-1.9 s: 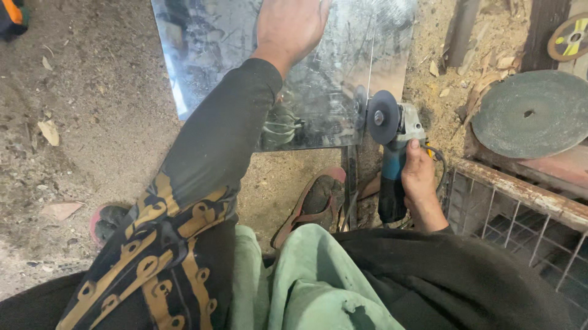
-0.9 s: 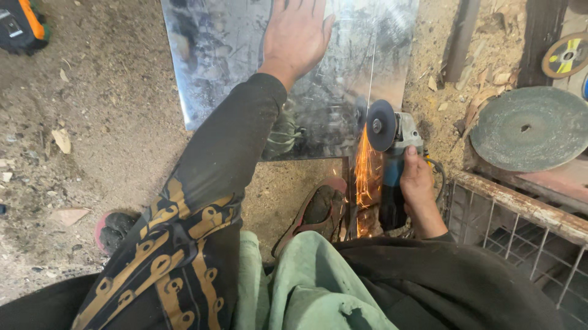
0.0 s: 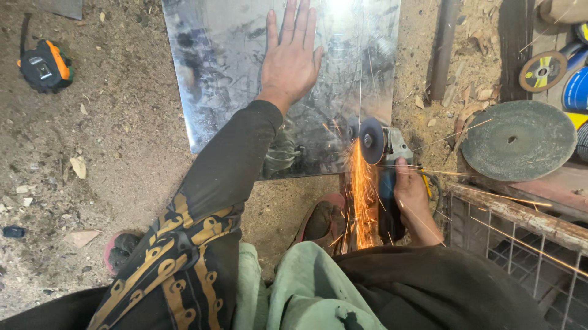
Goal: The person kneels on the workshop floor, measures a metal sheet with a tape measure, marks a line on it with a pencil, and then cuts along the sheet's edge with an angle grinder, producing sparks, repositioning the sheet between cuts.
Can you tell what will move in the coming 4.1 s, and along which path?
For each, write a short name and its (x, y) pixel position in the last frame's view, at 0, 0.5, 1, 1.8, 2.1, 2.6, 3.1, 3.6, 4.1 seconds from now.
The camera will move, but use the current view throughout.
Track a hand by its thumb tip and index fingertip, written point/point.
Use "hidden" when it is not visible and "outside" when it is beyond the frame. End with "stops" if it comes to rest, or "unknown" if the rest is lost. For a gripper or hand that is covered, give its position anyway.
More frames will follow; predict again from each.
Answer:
blue angle grinder: (389, 170) (389, 146) (391, 120) (395, 76) (399, 57) (400, 18) outside outside outside
right hand: (402, 161)/(393, 179) (404, 137)/(392, 157) (405, 110)/(388, 126) (413, 60)/(394, 82) (416, 40)/(395, 65) outside/(397, 29) outside outside outside

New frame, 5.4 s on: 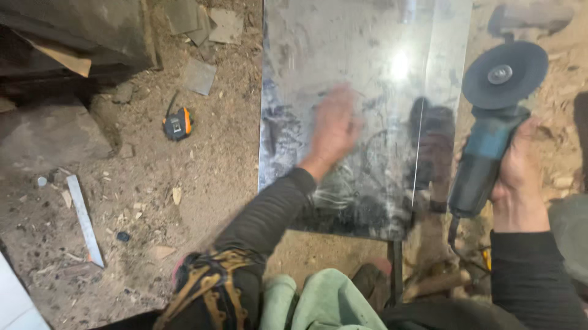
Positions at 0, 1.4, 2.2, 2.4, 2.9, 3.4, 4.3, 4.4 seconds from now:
blue angle grinder: (492, 128) (476, 255) (526, 263) (512, 265) (433, 244) (431, 245) (455, 289) (456, 288)
large shiny metal sheet: (358, 110) (341, 135) (383, 132) (383, 132) (375, 118) (328, 129) (346, 152) (342, 161)
left hand: (357, 120)/(346, 90) (252, 128)/(247, 119) (432, 215)/(441, 216) (369, 134)/(372, 132) (293, 49)/(273, 35) (260, 48)/(246, 53) (262, 118)/(262, 133) (260, 120)/(259, 135)
right hand: (542, 124)/(485, 124) (490, 244)/(474, 241) (566, 292)/(509, 258) (554, 293)/(496, 267) (477, 250)/(421, 223) (479, 251)/(420, 216) (508, 301)/(437, 272) (507, 303)/(442, 274)

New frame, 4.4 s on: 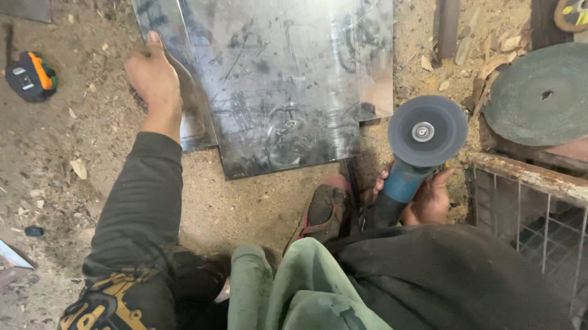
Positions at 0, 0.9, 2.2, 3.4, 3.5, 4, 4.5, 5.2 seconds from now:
blue angle grinder: (409, 170) (392, 160) (391, 159) (394, 147) (394, 147) (395, 141) (395, 137) (396, 129)
large shiny metal sheet: (276, 69) (270, 83) (225, 86) stops
left hand: (153, 32)/(162, 56) (183, 52)/(159, 47) (332, 130)/(333, 65) (333, 129)/(329, 62) (333, 130)/(328, 62) (330, 124)/(328, 63) (334, 130)/(329, 64) (330, 104)/(333, 58)
right hand: (455, 169)/(394, 161) (411, 152)/(390, 167) (409, 153)/(390, 167) (409, 142)/(397, 157) (409, 141)/(396, 156) (411, 135)/(399, 151) (410, 129)/(399, 146) (410, 120)/(397, 137)

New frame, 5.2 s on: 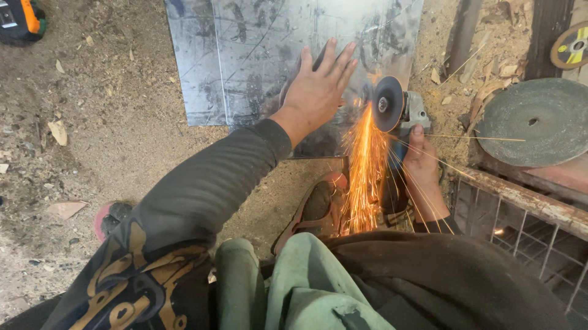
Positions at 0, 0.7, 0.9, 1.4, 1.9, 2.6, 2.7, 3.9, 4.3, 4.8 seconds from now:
blue angle grinder: (401, 136) (401, 129) (400, 127) (400, 122) (402, 115) (404, 103) (404, 103) (407, 82) (408, 74) (411, 64)
left hand: (343, 103)/(355, 57) (340, 101)/(350, 29) (344, 98)/(351, 25) (341, 99)/(349, 26) (343, 100)/(349, 27) (343, 103)/(351, 29) (343, 102)/(351, 30) (344, 96)/(353, 27) (345, 101)/(352, 29) (342, 89)/(353, 25)
right hand: (417, 129)/(399, 144) (420, 121)/(398, 135) (420, 118)/(399, 133) (420, 114)/(399, 127) (424, 107)/(400, 124) (424, 93)/(400, 111) (424, 93)/(401, 110) (428, 70)/(405, 93) (429, 61)/(408, 82) (433, 47)/(410, 71)

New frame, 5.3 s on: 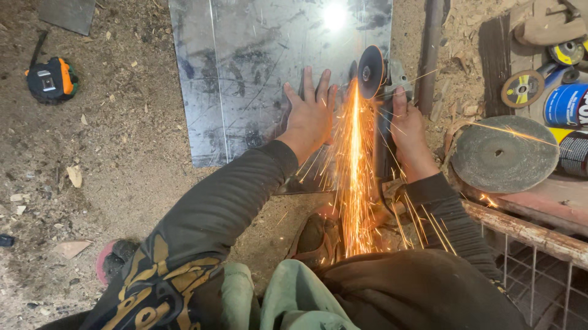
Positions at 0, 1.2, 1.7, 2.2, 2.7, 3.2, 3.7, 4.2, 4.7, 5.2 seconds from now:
blue angle grinder: (385, 101) (389, 82) (459, 95) (554, 113) (432, 128) (392, 133) (384, 118) (384, 108) (384, 100) (386, 90)
left hand: (331, 140)/(334, 85) (330, 130)/(336, 80) (327, 145)/(330, 89) (313, 114)/(318, 52) (315, 115)/(319, 48) (307, 103)/(315, 31) (323, 90)/(324, 16) stops
right hand: (400, 89)/(386, 108) (407, 67)/(386, 89) unknown

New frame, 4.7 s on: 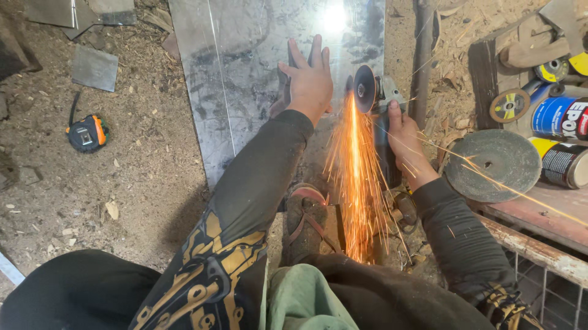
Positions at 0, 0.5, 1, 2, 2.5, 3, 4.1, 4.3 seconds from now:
blue angle grinder: (380, 117) (381, 109) (382, 101) (381, 81) (382, 73) (382, 62) (382, 43) (383, 38)
left hand: (325, 109)/(323, 49) (325, 108)/(323, 48) (324, 107)/(322, 52) (326, 111)/(323, 50) (323, 102)/(323, 48) (324, 102)/(324, 51) (311, 90)/(326, 47) (322, 100)/(324, 52)
right hand: (394, 103)/(387, 123) (393, 95)/(386, 114) (395, 87)/(384, 108) (393, 68)/(381, 87) (394, 56)/(381, 77) (396, 43)/(380, 63) (399, 22)/(386, 40) (399, 18)/(388, 36)

